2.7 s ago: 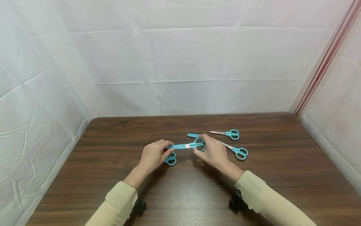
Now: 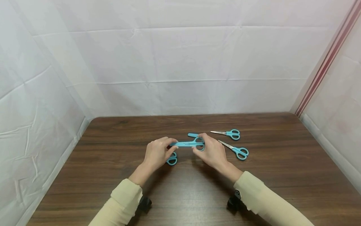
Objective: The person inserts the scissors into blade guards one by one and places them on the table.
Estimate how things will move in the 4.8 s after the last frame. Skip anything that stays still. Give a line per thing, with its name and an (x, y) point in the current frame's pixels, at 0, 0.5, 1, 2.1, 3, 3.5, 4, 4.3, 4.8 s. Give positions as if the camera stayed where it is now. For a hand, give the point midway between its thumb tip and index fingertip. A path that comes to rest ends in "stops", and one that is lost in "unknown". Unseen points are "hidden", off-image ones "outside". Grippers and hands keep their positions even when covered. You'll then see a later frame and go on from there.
light blue scissors: (192, 144) (192, 145) (193, 145) (190, 146) (188, 146) (187, 145) stops

